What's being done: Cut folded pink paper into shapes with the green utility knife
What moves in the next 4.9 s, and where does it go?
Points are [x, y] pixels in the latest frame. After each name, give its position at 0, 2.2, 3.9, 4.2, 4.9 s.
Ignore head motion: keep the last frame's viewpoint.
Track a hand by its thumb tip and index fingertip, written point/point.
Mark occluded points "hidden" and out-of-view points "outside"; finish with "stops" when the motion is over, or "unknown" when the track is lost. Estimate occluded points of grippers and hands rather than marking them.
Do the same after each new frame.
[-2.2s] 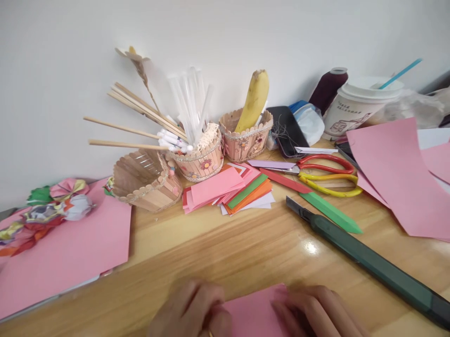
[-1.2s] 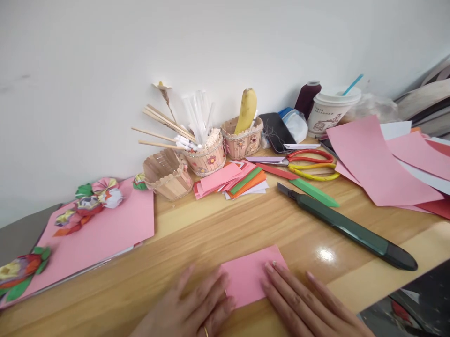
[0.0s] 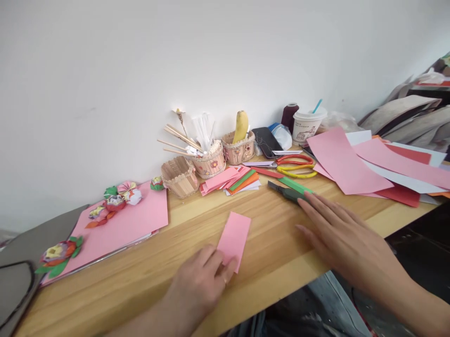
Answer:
green utility knife: [292, 195] hidden [305, 289] [295, 278] [281, 254]
folded pink paper: [233, 241] [245, 250] [247, 251] [247, 247] [246, 242]
left hand: [227, 268]/[235, 260] [237, 247]/[246, 238] [237, 244]/[246, 219] [233, 245]/[240, 214] [236, 242]/[230, 238]

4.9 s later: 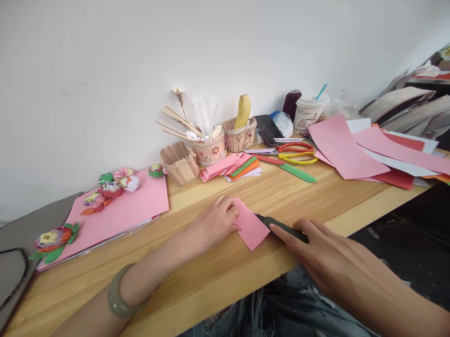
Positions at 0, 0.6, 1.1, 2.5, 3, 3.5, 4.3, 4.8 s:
green utility knife: [288, 231] [288, 233] [279, 223] [288, 201] [300, 225] [296, 227] stops
folded pink paper: [249, 225] [249, 224] [250, 224] [239, 240] [238, 218] [236, 217] [232, 215] [237, 208]
left hand: [239, 225]/[234, 221] [237, 225]/[235, 222] [239, 225]/[235, 224] [229, 219]/[240, 233] [231, 221]/[244, 216] unknown
right hand: [313, 251]/[272, 226] [320, 253]/[276, 226] [302, 240]/[266, 218] [311, 217]/[288, 199] [323, 243]/[295, 219] [319, 245]/[292, 223] [316, 246]/[289, 224] [322, 245]/[296, 223]

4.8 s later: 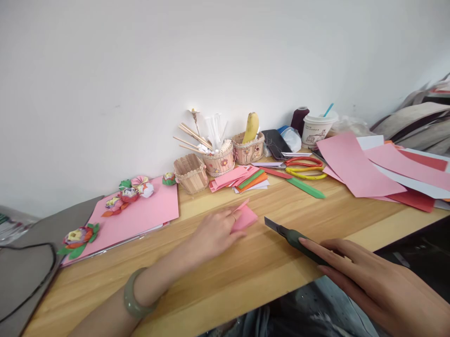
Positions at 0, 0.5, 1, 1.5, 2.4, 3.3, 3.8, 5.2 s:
green utility knife: [302, 244] [283, 241] [278, 243] [281, 245] [282, 246] [284, 246] [287, 251] [282, 251]
folded pink paper: [243, 220] [233, 223] [231, 233] [235, 234] [235, 234] [240, 231] [238, 233] [235, 226]
small pink paper piece: [231, 199] [231, 199] [231, 199] [236, 183] [241, 203] [235, 173] stops
left hand: [246, 236]/[246, 213] [231, 213]/[243, 215] [228, 205]/[237, 200] [227, 192]/[221, 203] [229, 201]/[229, 208] [241, 220]/[237, 210] [220, 223]/[240, 228] [233, 232]/[242, 215]
right hand: [329, 265]/[301, 239] [309, 257]/[277, 238] [308, 259]/[269, 241] [308, 259]/[271, 243] [314, 263]/[274, 246] [315, 262]/[274, 244] [313, 261]/[278, 248] [307, 263]/[275, 246]

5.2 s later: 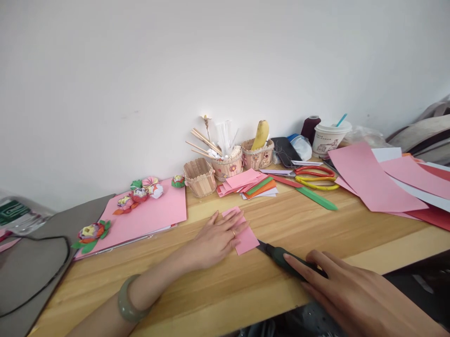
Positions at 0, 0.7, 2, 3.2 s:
green utility knife: [292, 262] [274, 233] [269, 216] [268, 217]
folded pink paper: [243, 233] [243, 232] [251, 270] [246, 178]
left hand: [240, 239]/[249, 222] [238, 241]/[236, 212] [231, 274]/[234, 269] [241, 172]/[244, 173]
right hand: [318, 278]/[284, 257] [284, 241]/[266, 229] [283, 225]/[262, 213] [288, 229]/[263, 215]

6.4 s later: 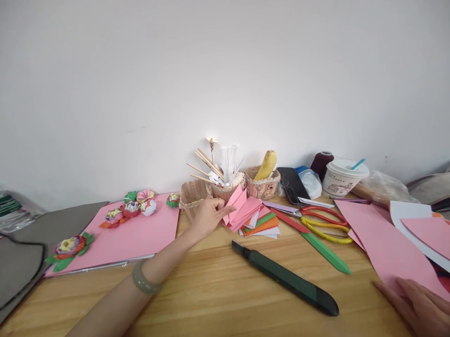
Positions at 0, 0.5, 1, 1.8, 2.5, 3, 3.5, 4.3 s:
small pink paper rectangle: [236, 201] [237, 219] [188, 223] [214, 320] [252, 271] [248, 261] [210, 274] [240, 264]
long pink paper sheet: hidden hidden [372, 246] outside [238, 295] [243, 296] [225, 305] [240, 300]
left hand: [235, 204]/[222, 215] [226, 206]/[224, 214] [159, 229]/[164, 229] outside outside/[234, 316] outside/[205, 330] outside [196, 335]/[207, 327]

